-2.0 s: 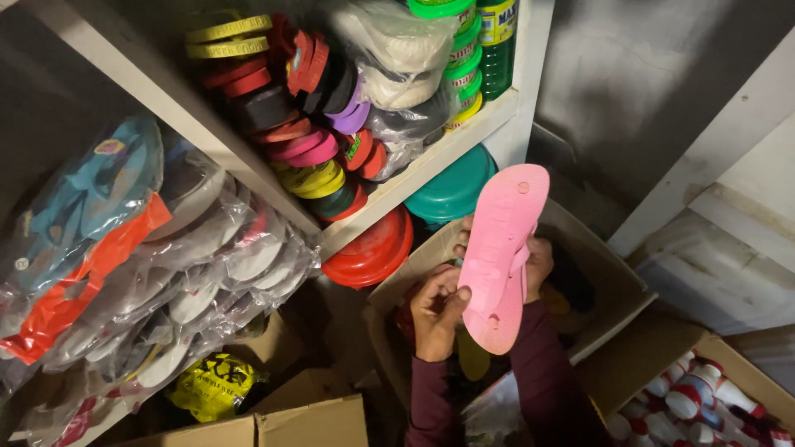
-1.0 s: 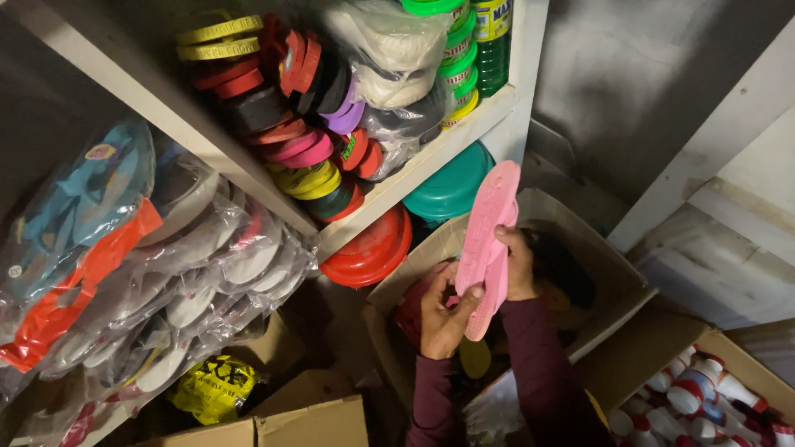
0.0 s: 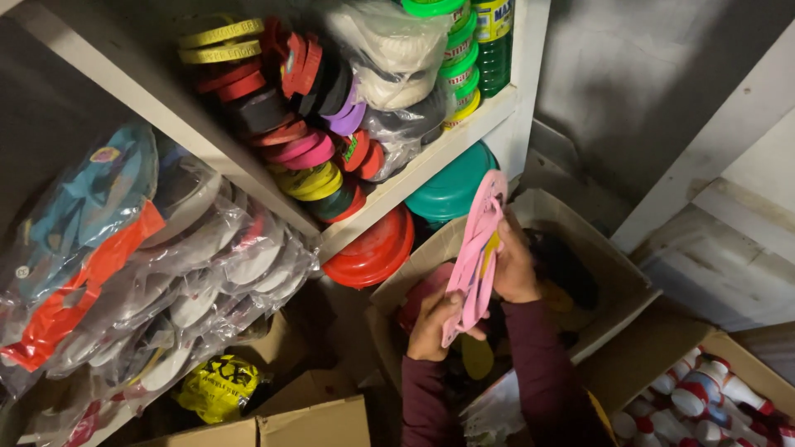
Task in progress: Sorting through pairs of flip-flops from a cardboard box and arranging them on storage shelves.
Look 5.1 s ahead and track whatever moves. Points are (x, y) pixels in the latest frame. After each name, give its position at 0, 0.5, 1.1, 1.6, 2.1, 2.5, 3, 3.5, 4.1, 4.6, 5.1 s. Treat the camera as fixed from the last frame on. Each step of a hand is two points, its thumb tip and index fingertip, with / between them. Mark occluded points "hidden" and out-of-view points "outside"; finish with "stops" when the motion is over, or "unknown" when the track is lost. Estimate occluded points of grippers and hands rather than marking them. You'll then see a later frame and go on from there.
pair of pink cartoon flip-flops: (477, 256) (483, 243) (474, 235) (477, 270) (437, 326) (432, 332) (450, 329) (459, 278) (469, 259) (476, 259) (461, 264)
left hand: (458, 298)/(471, 282) (421, 278)/(454, 269) (412, 275)/(424, 264) (371, 288)/(391, 271) (371, 293)/(390, 279) (367, 292)/(386, 275) (388, 283)/(401, 289) (369, 292)/(383, 283) (403, 290)/(412, 284) (415, 283)/(423, 278) (401, 282)/(407, 273)
right hand: (511, 222)/(496, 202) (517, 217)/(508, 195) (528, 215)/(501, 195) (543, 213)/(518, 205) (429, 281)/(416, 271) (424, 274)/(412, 276) (422, 292)/(409, 275) (506, 228)/(464, 217) (524, 243)/(486, 211) (510, 247)/(476, 215) (501, 243)/(482, 220)

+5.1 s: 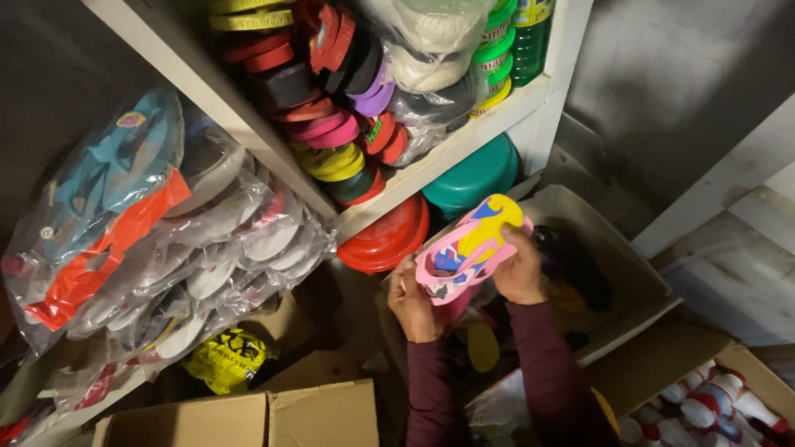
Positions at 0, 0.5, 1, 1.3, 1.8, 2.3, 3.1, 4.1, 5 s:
pair of pink cartoon flip-flops: (472, 250) (469, 251) (469, 251) (451, 256) (448, 266) (441, 265) (462, 244) outside (304, 9)
left hand: (410, 264)/(417, 255) (400, 263)/(413, 278) (405, 263)/(419, 258) (388, 266)/(402, 268) (379, 262)/(391, 269) (375, 260)/(392, 268) (360, 213)/(368, 200) (223, 7)/outside (282, 40)/(258, 14)
right hand: (514, 231)/(497, 207) (506, 220)/(499, 201) (512, 224)/(506, 197) (495, 234)/(485, 217) (485, 233)/(471, 227) (485, 214)/(472, 224) (502, 233)/(489, 228) outside outside

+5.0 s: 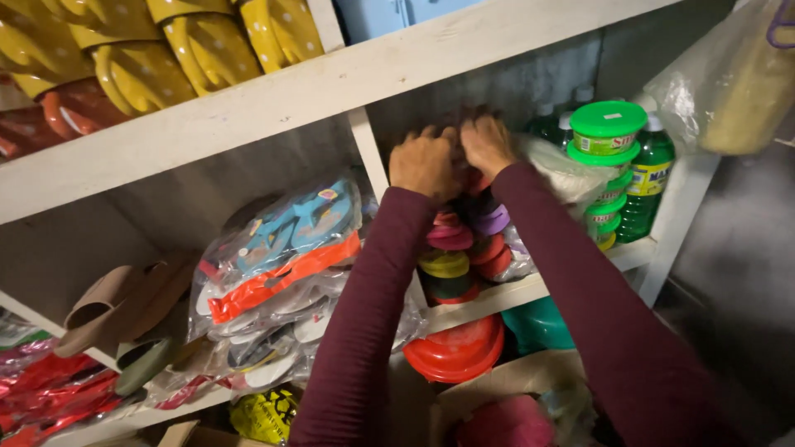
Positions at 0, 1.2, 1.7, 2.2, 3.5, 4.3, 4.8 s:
black princess flip-flop with pink straps: hidden hidden hidden hidden hidden outside (587, 422)
red-pink slippers in a plastic bag: (506, 425) (506, 425) (506, 425) (506, 425) (506, 425) (523, 407) (533, 426)
left hand: (459, 165)/(449, 145) (441, 149)/(441, 133) (451, 170)/(456, 125) (515, 212)/(503, 204) (539, 397)/(532, 386) (548, 402)/(542, 400) (542, 400)/(545, 389)
right hand: (466, 125)/(472, 128) (471, 153)/(478, 135) (467, 155)/(495, 109) (529, 215)/(534, 191) outside outside outside/(672, 445)

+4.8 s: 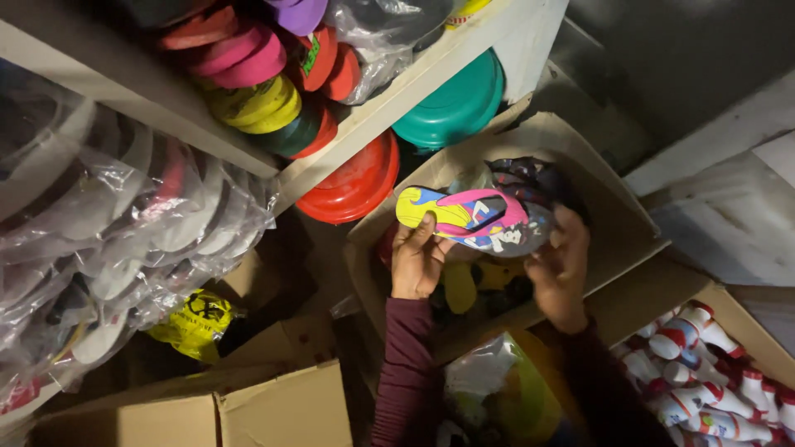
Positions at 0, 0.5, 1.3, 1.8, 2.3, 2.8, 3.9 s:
black princess flip-flop with pink straps: (475, 220) (478, 212) (426, 179) (416, 182) (415, 184) (410, 184) (431, 182)
left hand: (428, 217)/(430, 202) (421, 212)/(418, 204) (367, 212)/(377, 204) (359, 215)/(368, 210) (358, 218)/(368, 212) (358, 219)/(366, 213) (379, 208)/(387, 208)
right hand: (530, 258)/(552, 217) (543, 212)/(544, 186) (529, 226)/(521, 210) (539, 234)/(533, 224) (532, 237)/(523, 219) (516, 221)/(513, 206) (553, 217)/(561, 214)

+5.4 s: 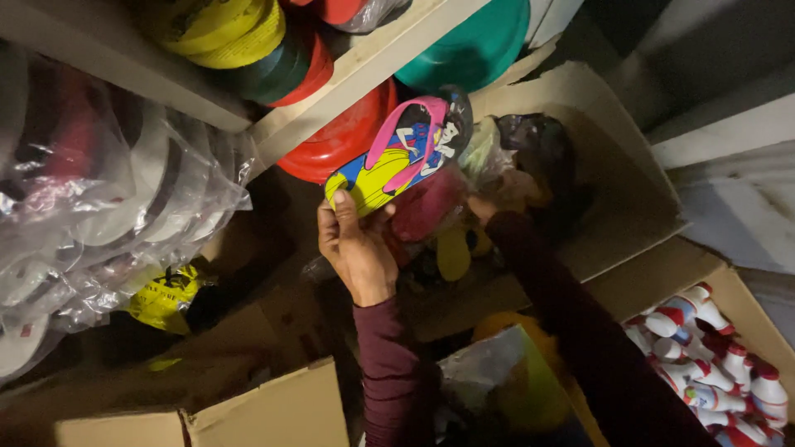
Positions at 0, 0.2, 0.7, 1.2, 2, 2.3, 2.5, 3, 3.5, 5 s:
black princess flip-flop with pink straps: (400, 150) (399, 149) (396, 143) (386, 136) (394, 143) (400, 149) (404, 149) (405, 156) (436, 239) (472, 176)
black princess flip-flop with pink straps: hidden hidden hidden hidden (471, 189) (507, 165) (569, 150) (552, 179) (495, 171) (566, 132)
red-pink slippers in a plastic bag: (429, 205) (431, 204) (529, 164) (595, 207) stops
left hand: (333, 195)/(347, 187) (333, 189)/(347, 182) (332, 186)/(344, 177) (319, 187)/(333, 175) (322, 184)/(338, 173) (325, 182)/(343, 172) (326, 189)/(343, 178) (332, 182)/(351, 175) (389, 180)/(401, 167) (408, 203)/(377, 163)
right hand: (460, 184)/(460, 183) (462, 189)/(454, 188) (495, 187)/(486, 187) (411, 213)/(409, 207) (513, 175)/(506, 175) (540, 184)/(544, 154) (630, 147)/(639, 123) (580, 174)/(667, 132) (552, 135)/(529, 142) (563, 131)/(590, 103)

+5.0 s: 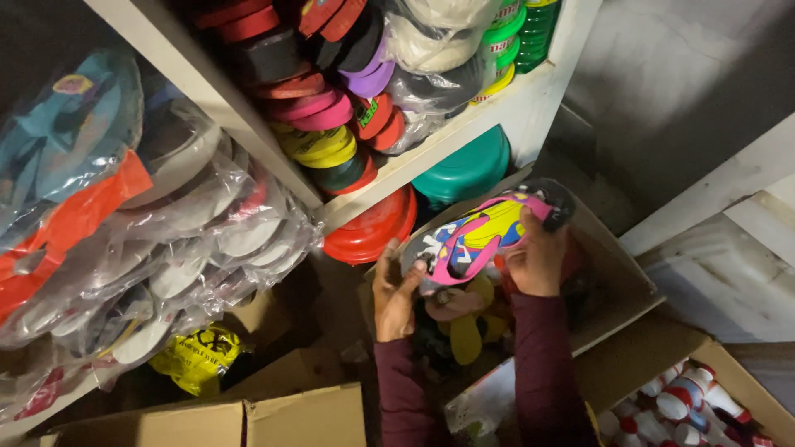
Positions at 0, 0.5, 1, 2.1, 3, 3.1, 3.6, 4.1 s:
black princess flip-flop with pink straps: (467, 245) (478, 261) (488, 263) (461, 250) (450, 234) (455, 230) (475, 263) (476, 258)
black princess flip-flop with pink straps: (528, 214) (536, 221) (535, 223) (480, 215) (463, 221) (469, 215) (507, 222) (515, 223)
left hand: (422, 263)/(399, 239) (440, 272)/(437, 264) (452, 272)/(449, 258) (462, 270)/(444, 252) (469, 276)/(449, 241) (468, 277)/(442, 237) (437, 270)/(424, 257) (460, 295)/(442, 248)
right hand: (525, 212)/(542, 195) (608, 219)/(549, 180) (606, 212)/(541, 189) (463, 241)/(475, 205) (463, 234)/(458, 202) (470, 229)/(457, 209) (550, 215)/(505, 195) (563, 209)/(511, 200)

